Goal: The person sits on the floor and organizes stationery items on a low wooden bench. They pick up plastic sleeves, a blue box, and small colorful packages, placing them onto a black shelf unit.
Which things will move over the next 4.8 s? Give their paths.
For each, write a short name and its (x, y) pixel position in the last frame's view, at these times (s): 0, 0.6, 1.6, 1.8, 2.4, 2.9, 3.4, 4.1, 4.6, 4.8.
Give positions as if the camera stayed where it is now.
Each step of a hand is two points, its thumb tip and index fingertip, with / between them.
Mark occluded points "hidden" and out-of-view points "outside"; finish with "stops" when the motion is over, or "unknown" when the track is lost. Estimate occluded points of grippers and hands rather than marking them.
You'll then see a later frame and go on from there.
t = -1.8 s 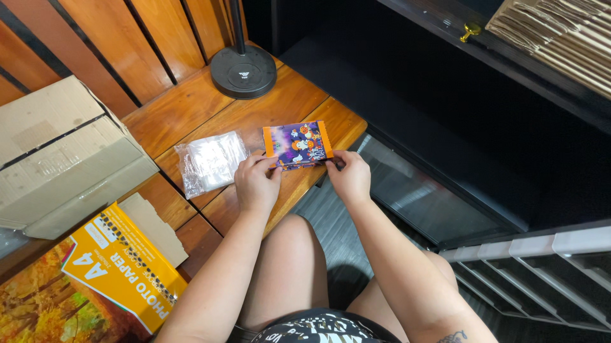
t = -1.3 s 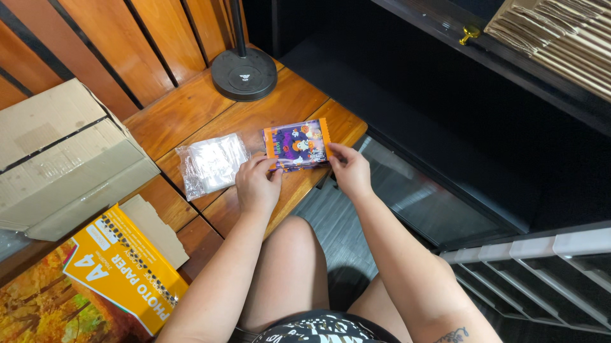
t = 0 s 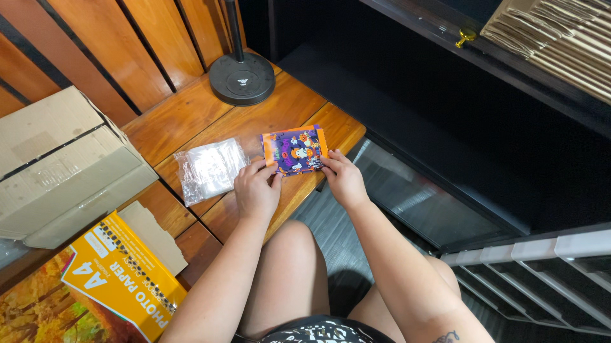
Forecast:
purple ghost-print packet with orange ends: (295, 152) (295, 152) (298, 139) (313, 120) outside outside outside outside outside outside
left hand: (280, 177)/(277, 166) (281, 175)/(276, 166) (277, 165)/(274, 157) (285, 149)/(283, 140) (449, 22)/(458, 4) outside outside outside outside outside
right hand: (324, 168)/(322, 158) (324, 168)/(322, 157) (327, 151)/(325, 144) (344, 139)/(343, 132) outside outside outside outside outside outside

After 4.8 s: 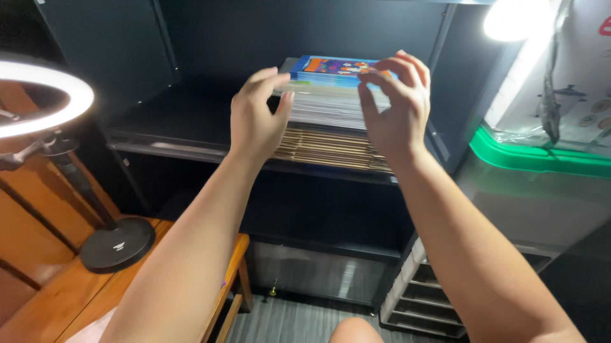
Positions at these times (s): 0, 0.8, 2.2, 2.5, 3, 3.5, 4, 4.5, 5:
left hand: (288, 95)/(288, 79) (177, 309)/(159, 297) (180, 318)/(171, 307) stops
right hand: (362, 83)/(360, 80) (236, 276)/(232, 270) (217, 294)/(210, 279) stops

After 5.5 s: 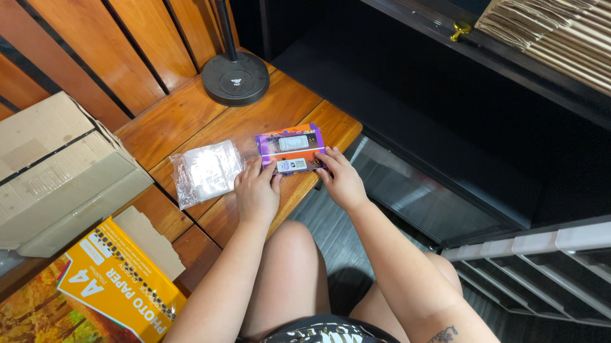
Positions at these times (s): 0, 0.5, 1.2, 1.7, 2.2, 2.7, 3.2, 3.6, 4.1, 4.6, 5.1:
orange and purple packet with white labels: (291, 151) (291, 151) (291, 150) (290, 150) (291, 148) (315, 122) outside outside outside outside outside
left hand: (280, 176)/(275, 163) (280, 176)/(275, 163) (280, 177)/(275, 163) (279, 176)/(275, 163) (277, 169)/(275, 160) (290, 147)/(289, 135) (450, 44)/(459, 22) outside outside outside outside
right hand: (318, 170)/(316, 154) (318, 171)/(316, 154) (318, 170)/(316, 154) (318, 169)/(316, 154) (319, 160)/(316, 150) (348, 134)/(345, 123) outside outside outside outside outside

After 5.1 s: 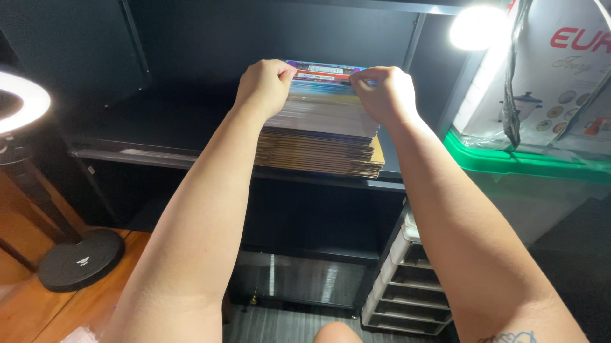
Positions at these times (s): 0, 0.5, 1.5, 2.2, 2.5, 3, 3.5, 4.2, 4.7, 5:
left hand: (286, 71)/(289, 89) (290, 75)/(299, 80) (251, 213)/(252, 211) (150, 337)/(145, 331) outside/(128, 340) (149, 338)/(138, 325) (151, 337)/(141, 325) (153, 338)/(143, 325) stops
right hand: (353, 78)/(350, 78) (355, 82)/(350, 84) (357, 78)/(354, 75) (225, 237)/(222, 235) (213, 285)/(211, 282) (200, 306)/(191, 290) stops

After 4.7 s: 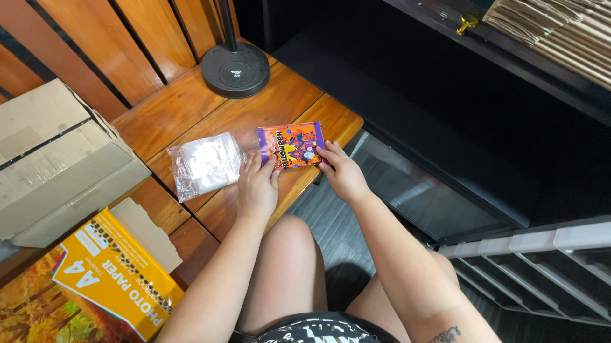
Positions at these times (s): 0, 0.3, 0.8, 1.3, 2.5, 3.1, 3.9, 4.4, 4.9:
orange Halloween-lettered packet with purple ends: (291, 146) (291, 146) (291, 147) (292, 147) (291, 146) (291, 146) (290, 144) (295, 132) (396, 43)
left hand: (280, 171)/(276, 156) (280, 171)/(276, 157) (280, 171)/(276, 157) (279, 171)/(275, 157) (279, 171)/(275, 157) (279, 171)/(275, 157) (275, 166)/(276, 157) (275, 148)/(272, 137) (343, 83)/(349, 67)
right hand: (320, 164)/(317, 148) (320, 164)/(317, 147) (319, 165)/(317, 147) (319, 165)/(317, 148) (319, 165)/(317, 147) (319, 164)/(317, 148) (320, 157)/(316, 150) (329, 141)/(325, 133) (445, 85)/(451, 64)

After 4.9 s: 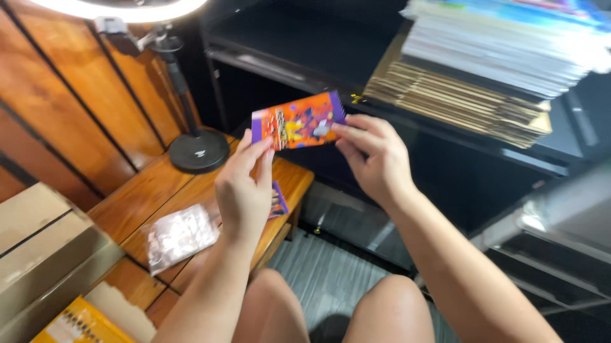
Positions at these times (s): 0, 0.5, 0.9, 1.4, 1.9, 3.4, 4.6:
orange Halloween-lettered packet with purple ends: (298, 122) outside outside outside outside outside hidden
left hand: (268, 151)/(270, 141) (397, 44)/(403, 10) outside outside outside (272, 193)/(272, 184) (248, 232)/(240, 221)
right hand: (335, 141)/(334, 129) (497, 40)/(507, 17) (577, 3)/outside (554, 3)/outside (551, 9)/(552, 1) (357, 162)/(356, 159) (280, 223)/(277, 206)

